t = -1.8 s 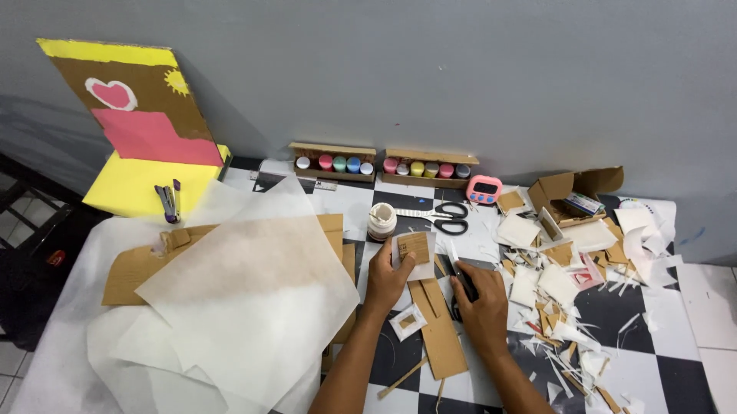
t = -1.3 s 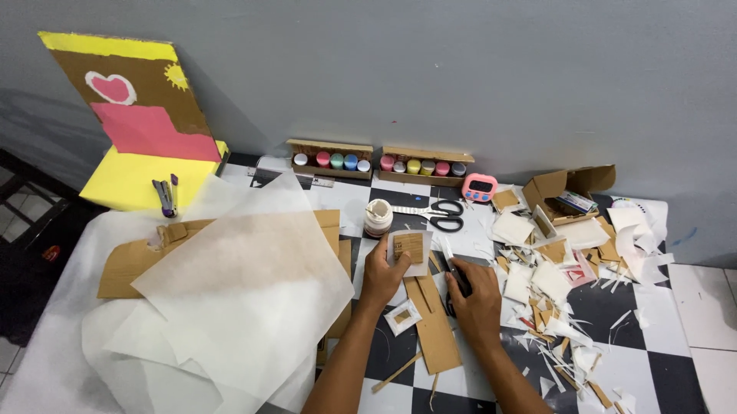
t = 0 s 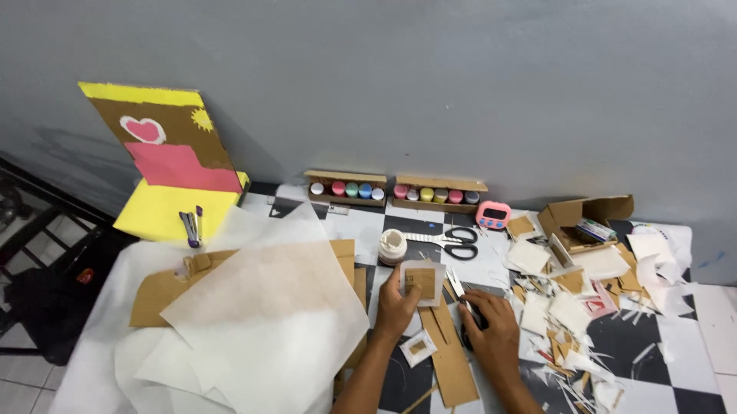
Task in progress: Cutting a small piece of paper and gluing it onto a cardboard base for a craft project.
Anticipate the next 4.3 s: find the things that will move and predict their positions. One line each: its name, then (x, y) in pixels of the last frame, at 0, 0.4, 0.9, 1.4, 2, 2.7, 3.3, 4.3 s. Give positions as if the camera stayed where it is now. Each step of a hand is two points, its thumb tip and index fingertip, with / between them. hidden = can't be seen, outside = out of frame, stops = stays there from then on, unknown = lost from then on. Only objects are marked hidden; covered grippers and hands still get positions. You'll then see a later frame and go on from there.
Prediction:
left hand: (415, 289)/(412, 264) (419, 295)/(422, 277) (420, 292)/(422, 273) (420, 291)/(421, 273) (420, 291)/(421, 272) (420, 290)/(421, 277) (420, 291)/(418, 283) (417, 292)/(420, 278)
right hand: (460, 309)/(464, 300) (438, 302)/(444, 287) (431, 297)/(436, 296) (429, 295)/(437, 295) (430, 296)/(434, 294) (429, 294)/(435, 296) (430, 293)/(440, 304) (430, 296)/(437, 304)

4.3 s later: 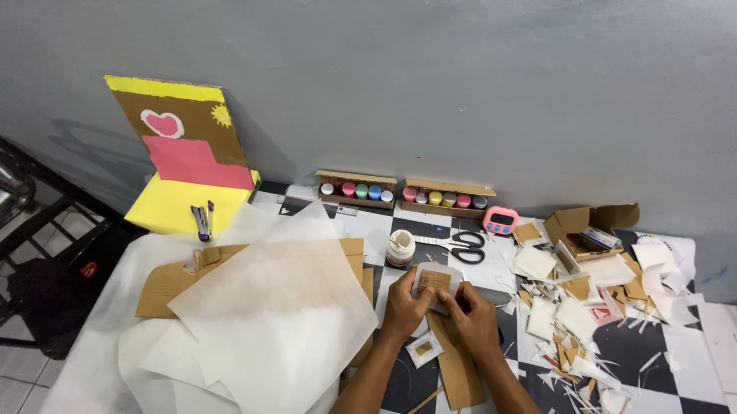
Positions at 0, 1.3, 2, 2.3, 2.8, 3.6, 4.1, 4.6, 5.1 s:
right hand: (440, 296)/(448, 304) (446, 296)/(449, 292) (454, 293)/(455, 297) (458, 293)/(454, 301) (457, 293)/(449, 294) (449, 297)/(449, 294) (396, 254)/(397, 244) (410, 241)/(409, 238) (404, 240)/(405, 236)

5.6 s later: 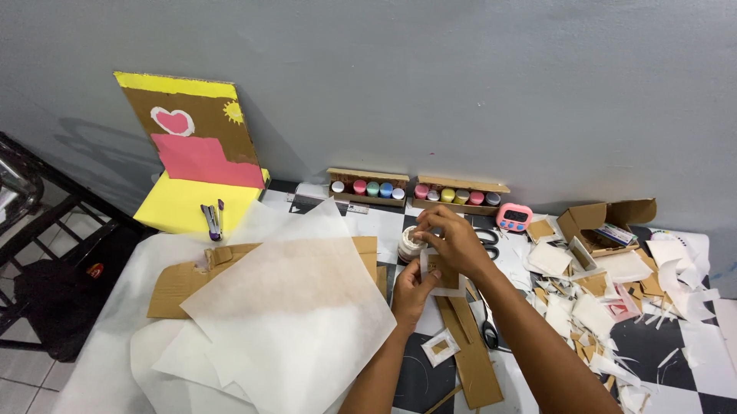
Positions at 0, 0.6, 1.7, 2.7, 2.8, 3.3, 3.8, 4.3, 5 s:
thin glue applicator stick: (412, 235) (415, 234) (480, 267) (470, 270) (467, 273) (470, 271) (461, 270) (470, 270) (473, 270)
right hand: (416, 237)/(421, 236) (418, 236)/(423, 236) (506, 283)/(506, 275) (491, 292)/(492, 285) (490, 294)/(489, 286) (492, 291)/(493, 283) (486, 291)/(486, 283) (493, 291)/(493, 286) (498, 292)/(498, 285)

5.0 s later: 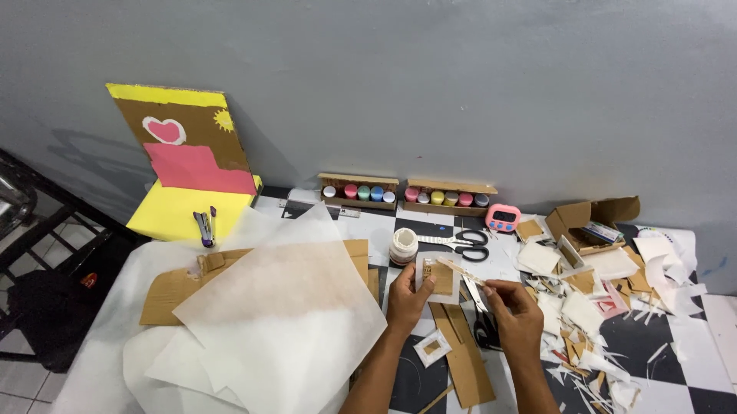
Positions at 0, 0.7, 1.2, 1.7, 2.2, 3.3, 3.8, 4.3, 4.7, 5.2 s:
thin glue applicator stick: (463, 271) (458, 272) (460, 272) (458, 244) (402, 236) (457, 230) (456, 258) (404, 237) (404, 235) (411, 239)
right hand: (486, 293)/(487, 286) (487, 288)/(483, 286) (485, 294)/(486, 285) (485, 254)/(484, 250) (405, 233)/(409, 233) (484, 226)/(483, 225) (483, 271)/(482, 262) (408, 233)/(412, 235) (408, 236)/(409, 237) (418, 232)/(419, 229)

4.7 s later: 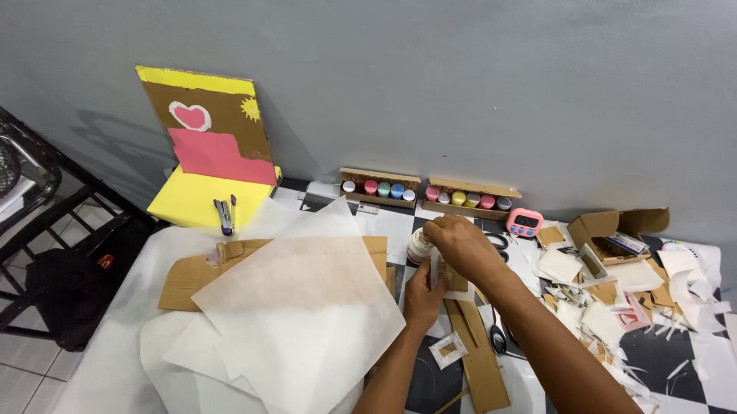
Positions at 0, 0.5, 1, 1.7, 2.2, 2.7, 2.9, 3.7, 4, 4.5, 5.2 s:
thin glue applicator stick: (425, 235) (432, 238) (446, 227) (493, 242) (490, 268) (489, 268) (493, 270) (489, 271) (490, 272) (495, 271) (483, 269)
right hand: (429, 236)/(430, 236) (439, 232)/(440, 229) (462, 222)/(463, 217) (518, 246)/(518, 242) (522, 283)/(522, 274) (520, 284)/(519, 274) (523, 285)/(523, 276) (517, 285)/(516, 278) (520, 287)/(520, 280) (528, 288)/(529, 281) (512, 283)/(511, 275)

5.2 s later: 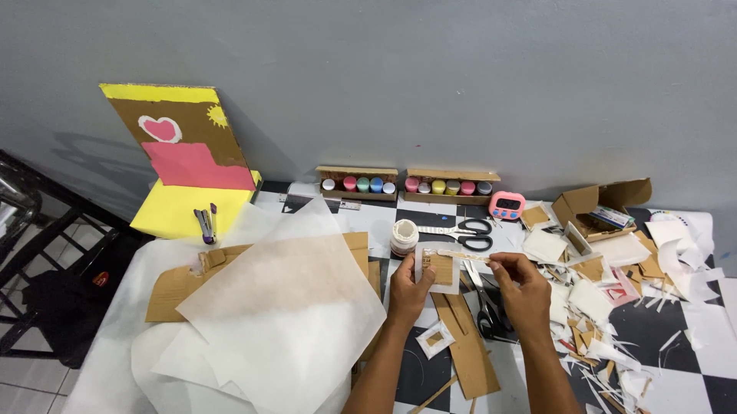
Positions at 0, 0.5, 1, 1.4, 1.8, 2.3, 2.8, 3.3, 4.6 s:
right hand: (494, 267)/(492, 260) (497, 265)/(495, 258) (479, 264)/(478, 258) (488, 265)/(489, 260) (491, 267)/(490, 261) (503, 269)/(502, 263) (505, 266)/(505, 260) (505, 270)/(506, 262) (492, 266)/(491, 261)

